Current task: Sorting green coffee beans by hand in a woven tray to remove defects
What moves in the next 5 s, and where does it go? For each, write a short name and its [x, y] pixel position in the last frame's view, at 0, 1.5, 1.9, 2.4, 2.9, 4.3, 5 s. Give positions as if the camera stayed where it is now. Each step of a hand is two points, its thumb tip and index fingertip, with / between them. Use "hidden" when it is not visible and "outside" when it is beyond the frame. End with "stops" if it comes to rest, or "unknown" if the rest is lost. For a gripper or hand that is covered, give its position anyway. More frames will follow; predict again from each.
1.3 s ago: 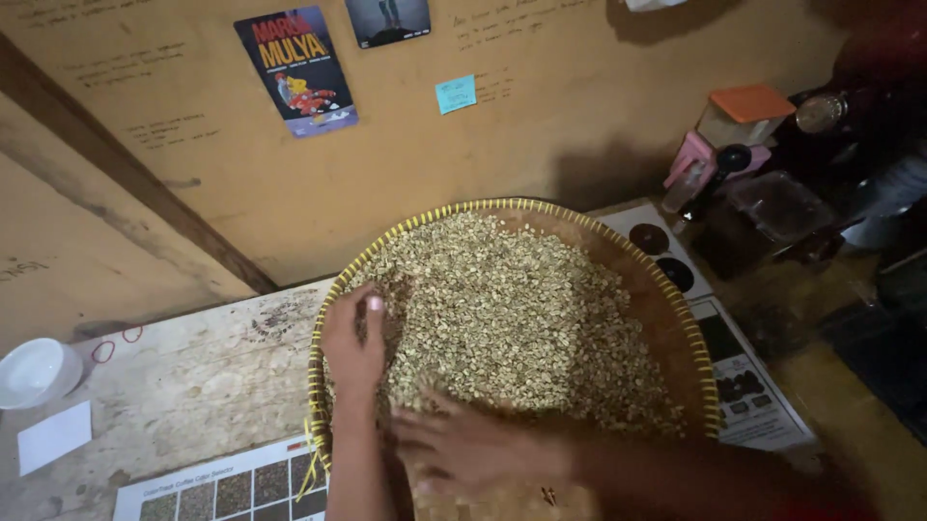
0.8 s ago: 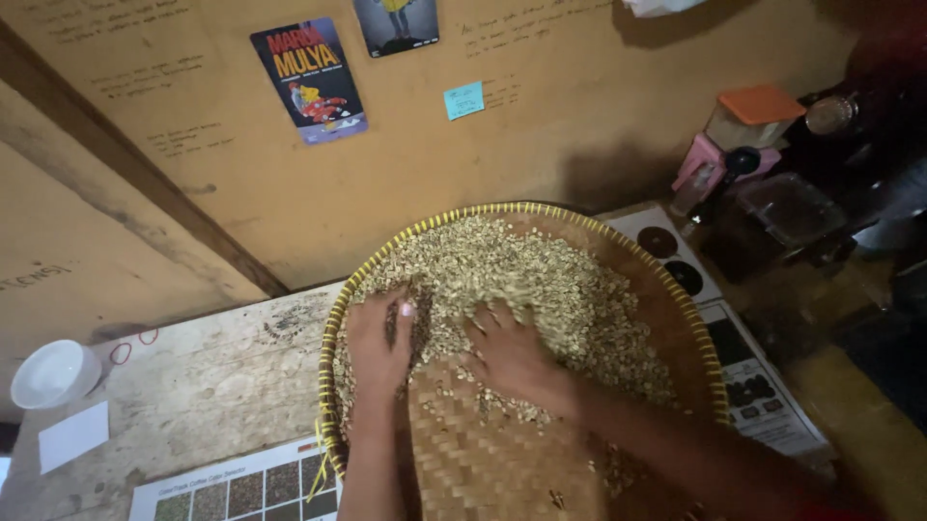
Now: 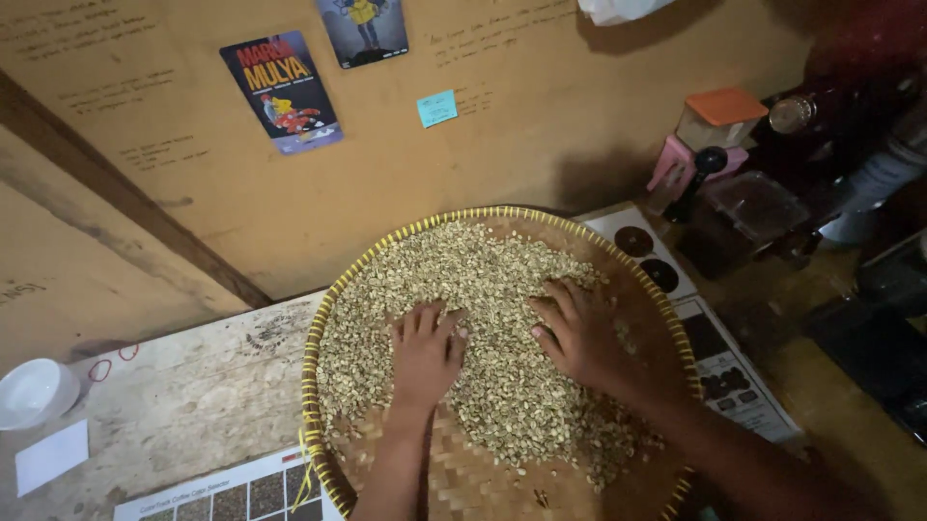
pile of green coffee beans: [485, 340] [470, 349] [473, 357] [470, 361] [474, 359] [462, 362] [464, 367]
left hand: [466, 331]/[464, 314] [404, 308]/[403, 289] [426, 316]/[425, 293] [425, 318]/[425, 300] [428, 319]/[429, 300] [419, 315]/[423, 298] [418, 313]/[422, 298]
right hand: [531, 329]/[526, 301] [477, 412]/[454, 395] [529, 397]/[504, 369] [523, 364]/[514, 345] [547, 391]/[542, 354] [522, 381]/[507, 363] [515, 331]/[515, 301]

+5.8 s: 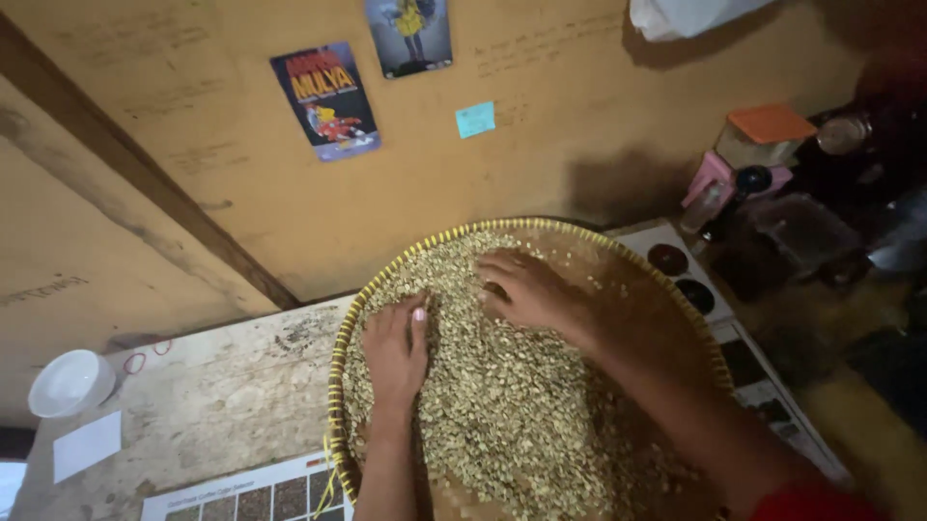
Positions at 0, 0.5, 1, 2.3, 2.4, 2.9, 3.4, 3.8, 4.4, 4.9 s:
left hand: [419, 308]/[422, 300] [408, 309]/[407, 299] [468, 333]/[463, 310] [508, 426]/[522, 406] [486, 410]/[508, 392] [470, 386]/[456, 352] [434, 378]/[415, 354] [489, 410]/[484, 369] [518, 433]/[523, 412] [452, 398]/[465, 367]
right hand: [479, 296]/[479, 277] [427, 371]/[420, 347] [518, 447]/[495, 416] [551, 372]/[540, 362] [553, 379]/[546, 371] [587, 425]/[582, 427] [532, 454]/[519, 455] [528, 458]/[522, 454] [548, 411]/[527, 400] [548, 428]/[537, 426]

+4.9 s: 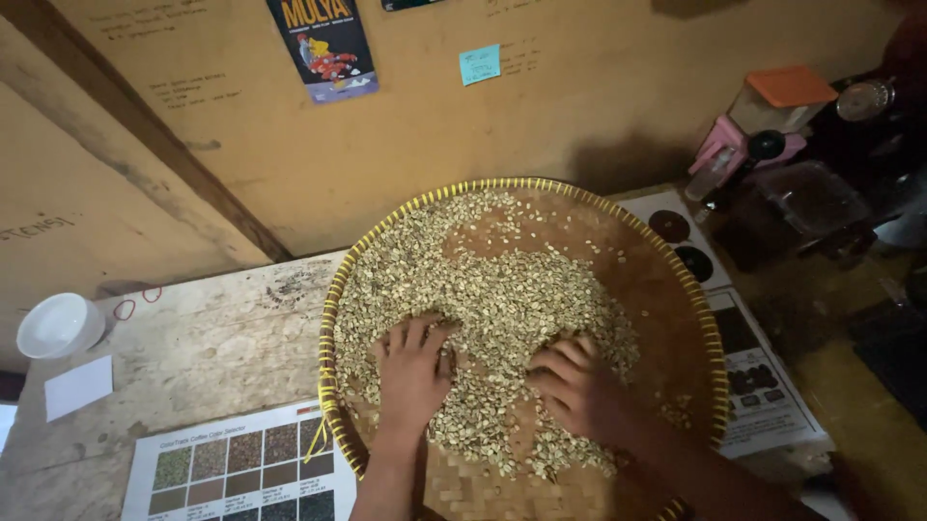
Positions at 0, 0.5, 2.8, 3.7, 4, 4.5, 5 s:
left hand: [444, 357]/[459, 327] [442, 344]/[458, 322] [436, 319]/[440, 299] [432, 322]/[435, 299] [438, 330]/[440, 306] [509, 369]/[511, 337] [457, 338]/[456, 319]
right hand: [539, 388]/[528, 386] [504, 412]/[497, 408] [288, 136]/[291, 159] unknown

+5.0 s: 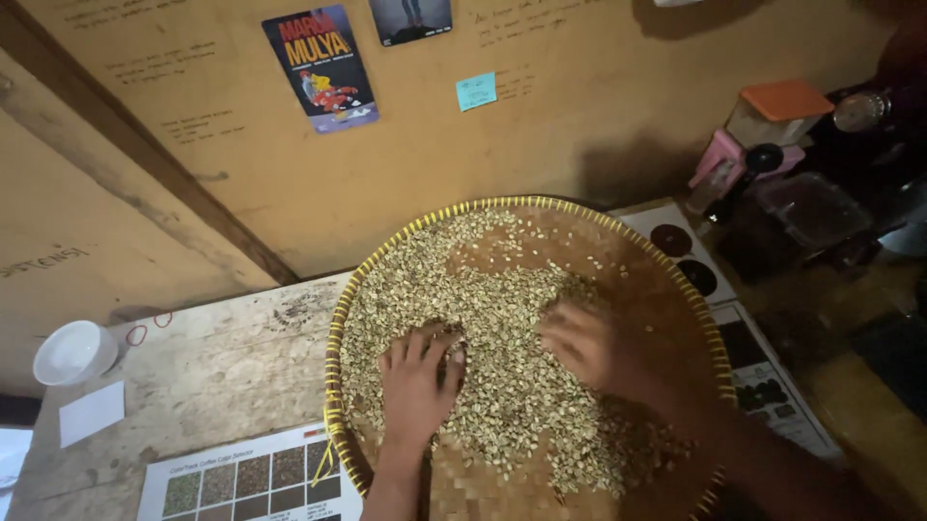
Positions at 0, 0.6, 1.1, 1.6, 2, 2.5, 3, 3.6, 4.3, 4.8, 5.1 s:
pile of green coffee beans: [495, 350] [496, 353] [504, 349] [504, 349] [504, 349] [491, 351] [501, 325] [497, 323] [500, 319] [495, 334] [500, 334]
left hand: [459, 355]/[457, 336] [456, 351]/[452, 330] [450, 348]/[452, 330] [452, 354]/[449, 332] [445, 352]/[445, 335] [429, 348]/[430, 331] [393, 348]/[401, 328] [464, 381]/[482, 356] [365, 366]/[383, 336] [419, 346]/[418, 334] [476, 371]/[477, 353]
right hand: [545, 334]/[537, 335] [534, 304]/[521, 304] [563, 300]/[561, 306] [823, 291]/[814, 282] [631, 375]/[637, 382] [509, 380]/[499, 357] [453, 398]/[434, 365] [460, 410]/[443, 397] [420, 364]/[406, 331] [536, 357]/[528, 352] [548, 338]/[546, 309]

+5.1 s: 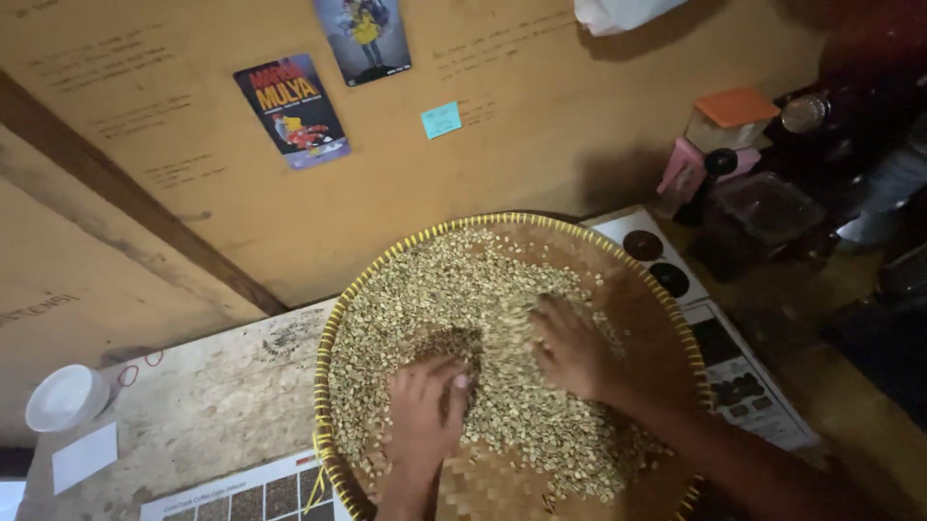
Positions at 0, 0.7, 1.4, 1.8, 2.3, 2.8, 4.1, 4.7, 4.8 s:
left hand: [462, 385]/[462, 368] [438, 390]/[447, 353] [419, 363]/[417, 346] [411, 359]/[408, 343] stops
right hand: [533, 348]/[528, 320] [544, 349]/[531, 319] [523, 403]/[519, 388] [494, 412]/[477, 406] [475, 399]/[469, 398] [496, 374]/[491, 373] [486, 385]/[482, 387] [485, 384]/[473, 385] [486, 392]/[478, 398]

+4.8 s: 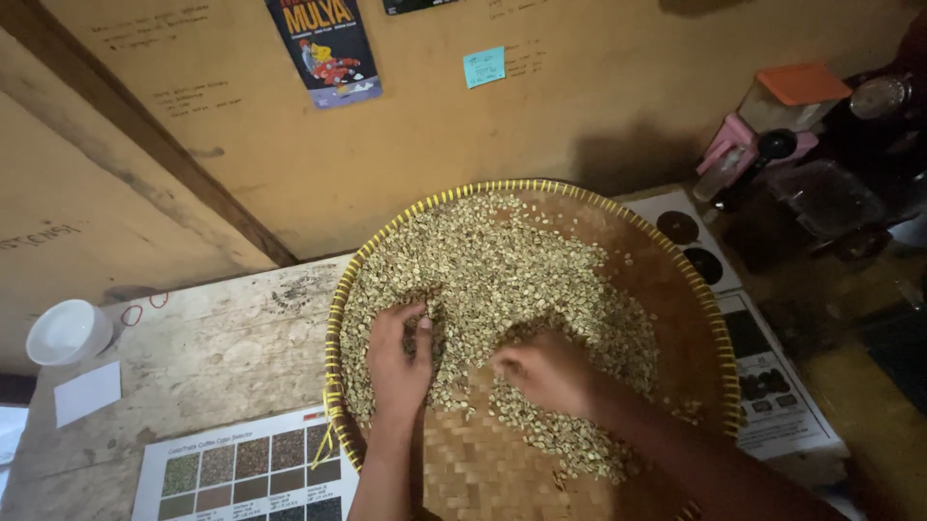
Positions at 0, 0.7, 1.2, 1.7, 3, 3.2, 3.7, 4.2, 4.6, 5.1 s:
right hand: [503, 365]/[494, 370] [529, 408]/[527, 417] [523, 408]/[523, 420] [543, 404]/[518, 411] [508, 383]/[523, 427] [517, 399]/[522, 414] [516, 401]/[519, 388] [521, 406]/[486, 406] [520, 406]/[491, 408] [607, 325]/[617, 329]

